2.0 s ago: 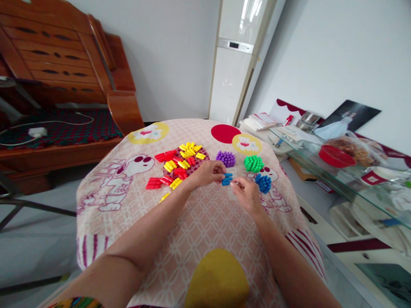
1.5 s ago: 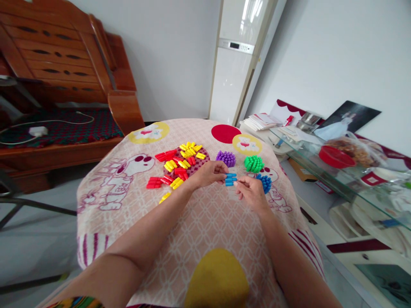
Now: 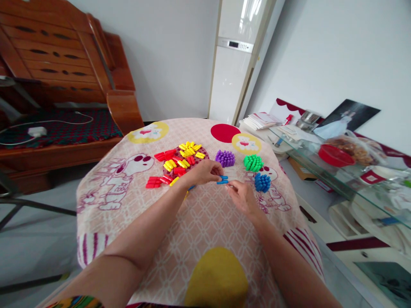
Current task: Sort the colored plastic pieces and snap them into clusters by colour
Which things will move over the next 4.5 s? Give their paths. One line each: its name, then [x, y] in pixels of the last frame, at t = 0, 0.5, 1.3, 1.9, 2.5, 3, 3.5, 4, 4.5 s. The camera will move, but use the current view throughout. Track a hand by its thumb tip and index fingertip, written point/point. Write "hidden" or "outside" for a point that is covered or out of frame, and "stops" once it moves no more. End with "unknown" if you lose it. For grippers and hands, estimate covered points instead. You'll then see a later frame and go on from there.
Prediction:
blue plastic piece: [222, 181] [228, 180] [255, 177] hidden hidden hidden hidden hidden hidden
blue plastic piece: hidden hidden [194, 177] [225, 183] [226, 189] [255, 177] [254, 178] hidden hidden
blue plastic piece: [189, 186] [189, 186] [189, 186] [189, 186] [189, 186] [189, 186] [189, 186] [189, 186] [199, 191]
left hand: [219, 180]/[221, 178] [225, 181]/[228, 178] [190, 170]/[192, 172] [221, 185]/[228, 178] [223, 189]/[231, 184] [200, 175]/[203, 173] [195, 184]/[197, 181] [196, 185]/[201, 182] [204, 190]/[206, 187]
right hand: [227, 187]/[226, 190] [233, 183]/[232, 183] [257, 177]/[258, 176] [231, 184]/[228, 183] [231, 188]/[231, 189] [257, 181]/[259, 182] [255, 175]/[254, 179] [229, 189]/[229, 193] [225, 191]/[225, 193]

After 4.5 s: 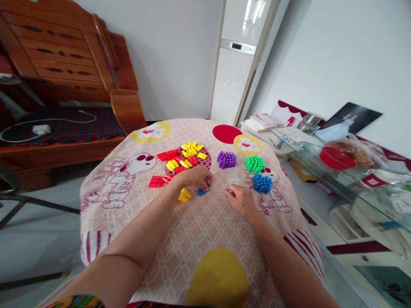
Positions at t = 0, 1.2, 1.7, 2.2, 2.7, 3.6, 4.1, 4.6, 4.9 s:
blue plastic piece: [202, 191] [255, 178] hidden hidden hidden hidden hidden hidden hidden
red plastic piece: hidden hidden hidden [173, 152] [211, 163] [236, 180] stops
left hand: [206, 190]/[208, 187] [224, 183]/[225, 185] [218, 176]/[219, 178] [173, 155]/[172, 151] [206, 163]/[211, 159] [190, 160]/[190, 159] [190, 165]/[193, 163] [194, 164]/[197, 161] [178, 155]/[182, 152]
right hand: [227, 192]/[226, 194] [252, 178]/[255, 180] [238, 183]/[240, 188] [230, 190]/[230, 194] [230, 189]/[230, 194] [238, 182]/[239, 186] stops

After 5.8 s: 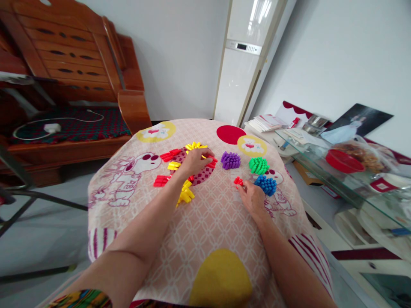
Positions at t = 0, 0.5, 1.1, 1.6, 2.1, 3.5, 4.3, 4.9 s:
red plastic piece: [213, 163] [224, 181] [230, 181] [232, 183] hidden hidden hidden hidden
red plastic piece: [175, 153] [175, 153] [175, 153] [175, 153] [176, 153] [227, 184] stops
left hand: [210, 161]/[212, 159] [218, 179]/[223, 178] [228, 183]/[231, 182] [227, 180]/[230, 179] [172, 151]/[172, 148] [221, 184]/[225, 183] [206, 169]/[209, 166] [186, 171]/[187, 170]

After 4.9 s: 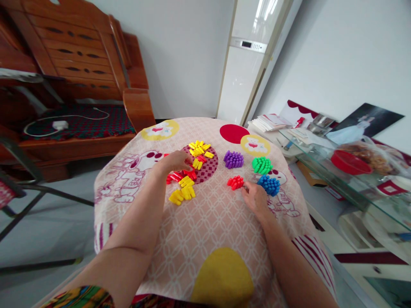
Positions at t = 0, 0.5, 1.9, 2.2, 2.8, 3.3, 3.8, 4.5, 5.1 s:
red plastic piece: [166, 156] [166, 156] [166, 156] [171, 157] [220, 165] [230, 176] hidden hidden hidden
red plastic piece: [165, 179] [165, 179] [165, 179] [165, 179] [165, 179] [165, 179] [165, 179] [200, 172] hidden
left hand: [189, 169]/[190, 169] [197, 164]/[198, 164] [193, 156]/[194, 155] [170, 159]/[172, 157] [219, 165]/[218, 163] [229, 176]/[229, 176] [187, 163]/[186, 160] [206, 163]/[205, 164] [242, 185]/[242, 186]

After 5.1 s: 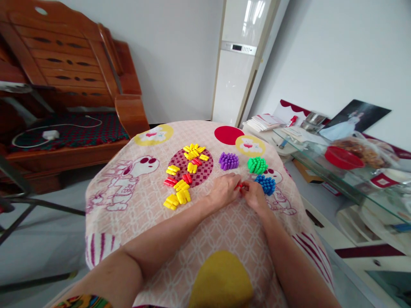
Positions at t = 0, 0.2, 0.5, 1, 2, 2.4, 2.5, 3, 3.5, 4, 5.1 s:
red plastic piece: [196, 162] [196, 162] [196, 162] [200, 162] [222, 175] [222, 178] hidden hidden hidden hidden hidden
red plastic piece: [187, 179] [187, 179] [187, 179] [187, 179] [187, 179] [187, 179] [187, 178] [187, 175] [216, 182] [217, 187] hidden
left hand: [238, 186]/[238, 187] [236, 188]/[237, 187] [238, 188]/[236, 187] [198, 166]/[200, 162] [217, 178]/[224, 174] [212, 176]/[223, 171] [205, 170]/[214, 164] [191, 179]/[187, 173] [218, 185]/[216, 185] [214, 185]/[217, 187] [168, 183]/[173, 183]

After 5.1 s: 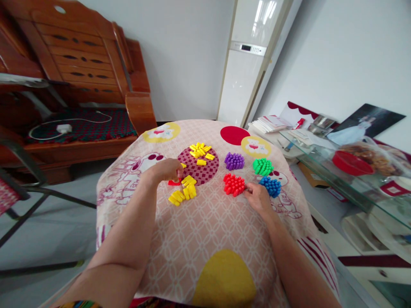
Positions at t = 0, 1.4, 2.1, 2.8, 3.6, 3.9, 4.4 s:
red plastic piece: [175, 182] [223, 174] [223, 174] [227, 172] hidden hidden hidden
bunch of yellow plastic pieces: [201, 151] [206, 153] [198, 176] [191, 170] stops
yellow plastic piece: hidden hidden hidden hidden [187, 197] [187, 197] [209, 191]
left hand: [175, 180]/[179, 180] [208, 155]/[209, 148] [208, 170]/[209, 166] [227, 171]/[229, 170] [220, 190]/[227, 185] [211, 187]/[215, 178] [210, 190]/[211, 180]
right hand: [244, 191]/[242, 190] [245, 191]/[242, 192] [247, 189]/[242, 189] [249, 206]/[245, 197] [248, 211]/[241, 206] stops

